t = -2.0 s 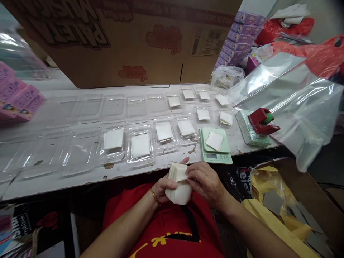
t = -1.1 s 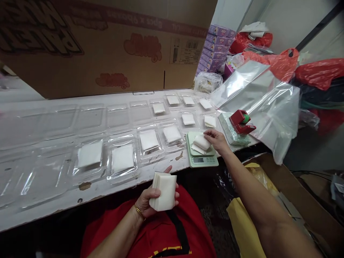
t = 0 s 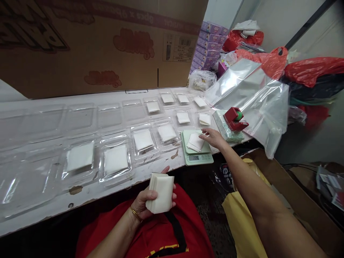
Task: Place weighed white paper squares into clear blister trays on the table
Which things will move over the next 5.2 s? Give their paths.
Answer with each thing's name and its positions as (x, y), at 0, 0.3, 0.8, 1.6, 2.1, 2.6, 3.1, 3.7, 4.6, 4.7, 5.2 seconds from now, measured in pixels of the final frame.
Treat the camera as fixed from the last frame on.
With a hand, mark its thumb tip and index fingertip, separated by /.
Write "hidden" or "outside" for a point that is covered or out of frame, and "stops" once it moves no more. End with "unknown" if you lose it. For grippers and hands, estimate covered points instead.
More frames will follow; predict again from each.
thick stack of white paper squares: (160, 193) (160, 193) (160, 194) (159, 194) (160, 194) (159, 193) (159, 186) (154, 188) (146, 195) (143, 195) (75, 250)
small batch of white paper squares: (196, 143) (196, 143) (196, 143) (196, 143) (196, 143) (196, 143) (196, 143) (196, 143) (192, 145) (179, 143) outside
left hand: (157, 196)/(167, 172) (156, 196)/(166, 171) (157, 196)/(167, 172) (156, 197)/(167, 173) (156, 197)/(167, 173) (156, 195)/(166, 172) (151, 189)/(163, 172) (150, 191)/(162, 168) (140, 199)/(154, 170) (136, 201)/(150, 170) outside/(95, 212)
right hand: (201, 136)/(201, 131) (198, 138)/(200, 133) (196, 145)/(196, 147) (198, 144)/(197, 146) (195, 145)/(196, 148) (203, 138)/(202, 140) (162, 202)/(159, 202) (183, 163)/(179, 156) (192, 143)/(193, 141) (179, 145)/(181, 142) outside

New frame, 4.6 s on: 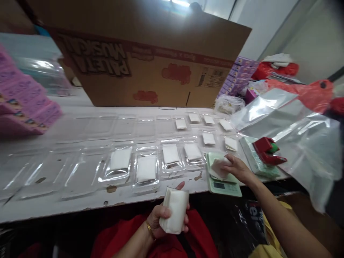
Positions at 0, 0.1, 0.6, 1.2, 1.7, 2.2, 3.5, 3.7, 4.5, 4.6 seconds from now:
thick stack of white paper squares: (174, 211) (171, 210) (113, 247) outside outside (132, 251) (155, 220) (157, 219) (169, 211) (170, 212)
small batch of white paper squares: (220, 168) (208, 163) (69, 184) (81, 175) (87, 167) stops
small batch of white paper squares: hidden hidden hidden hidden hidden hidden hidden hidden (218, 175) (220, 168)
left hand: (171, 214)/(181, 185) (167, 215)/(178, 185) (105, 257)/(130, 213) outside/(102, 215) outside/(97, 242) outside/(150, 234) (153, 232)/(165, 185) (154, 229)/(166, 186) (165, 217)/(177, 186) (166, 218)/(177, 186)
right hand: (221, 166)/(222, 164) (210, 166)/(211, 163) (67, 187)/(71, 177) (80, 169)/(66, 168) outside/(57, 243) (143, 238)/(135, 234) (166, 214)/(166, 219) (166, 214)/(163, 215) (220, 168)/(224, 167) (222, 162)/(227, 162)

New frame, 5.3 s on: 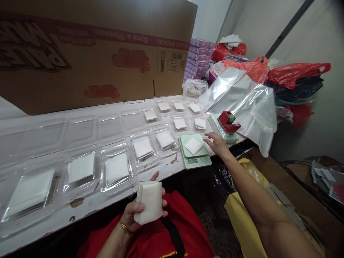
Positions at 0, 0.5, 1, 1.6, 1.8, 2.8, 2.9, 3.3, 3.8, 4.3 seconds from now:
thick stack of white paper squares: (149, 202) (149, 202) (148, 199) (144, 195) (142, 196) (149, 194) (150, 192) (149, 194) (150, 197) (149, 197)
left hand: (146, 206)/(156, 174) (145, 208)/(155, 175) (147, 203)/(153, 173) (142, 199)/(151, 175) (141, 197)/(149, 176) (147, 193)/(151, 176) (148, 194)/(151, 176) (147, 196)/(151, 177) (148, 199)/(153, 176) (146, 200)/(152, 176)
right hand: (205, 139)/(204, 135) (199, 140)/(200, 138) (157, 209)/(154, 192) (153, 213)/(146, 203) (152, 213)/(146, 202) (201, 143)/(200, 146) (202, 141)/(202, 144) (204, 140)/(204, 138) (200, 140)/(201, 136) (195, 146)/(197, 137)

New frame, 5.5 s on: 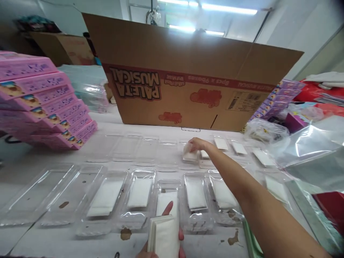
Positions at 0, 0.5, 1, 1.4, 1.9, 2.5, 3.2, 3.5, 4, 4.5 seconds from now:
thick stack of white paper squares: (164, 237) outside outside outside outside outside outside outside outside outside
small batch of white paper squares: hidden hidden hidden hidden hidden outside (276, 227) stops
left hand: outside/(168, 208) outside/(177, 222) outside/(192, 252) outside/(195, 255) outside/(197, 245) outside/(206, 247) outside/(219, 255) outside/(221, 257) outside outside
right hand: (191, 152)/(190, 149) (182, 230)/(174, 211) outside outside outside outside (321, 236)/(313, 226) (317, 243)/(309, 235) outside outside

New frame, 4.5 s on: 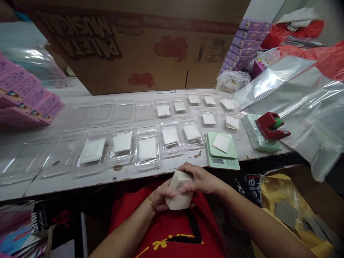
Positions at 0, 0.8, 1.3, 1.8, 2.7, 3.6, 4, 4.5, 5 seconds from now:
thick stack of white paper squares: (180, 191) (172, 186) (171, 186) (171, 186) (175, 183) (175, 184) (175, 183) (150, 184) (110, 183)
small batch of white paper squares: (221, 143) (221, 143) (221, 143) (221, 143) (221, 143) (221, 141) (221, 142) (160, 126) (137, 115)
left hand: (175, 196)/(189, 181) (177, 195)/(179, 180) (177, 198)/(179, 178) (177, 197)/(179, 178) (176, 189)/(180, 178) (177, 189)/(180, 178) (176, 189)/(179, 178) (152, 191)/(157, 177) (107, 190)/(118, 178)
right hand: (183, 194)/(177, 174) (181, 183)/(173, 175) (183, 187)/(172, 181) (181, 183)/(177, 185) (232, 136)/(232, 133) (224, 141)/(225, 133) (224, 142)/(226, 140) (165, 122)/(167, 121) (138, 111)/(138, 107)

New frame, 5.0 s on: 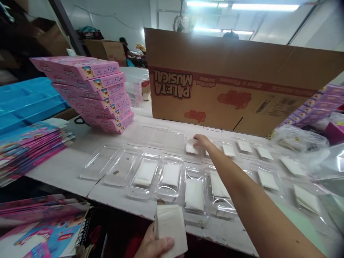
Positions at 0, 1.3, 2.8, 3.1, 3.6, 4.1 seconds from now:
thick stack of white paper squares: (171, 229) outside outside (216, 253) (209, 241) (181, 224)
left hand: (171, 241)/(177, 225) outside/(228, 254) outside/(222, 243) outside/(223, 240) outside/(216, 234) (184, 231)/(185, 215)
right hand: (195, 145)/(195, 140) outside outside outside outside/(222, 253) (199, 146)/(197, 144)

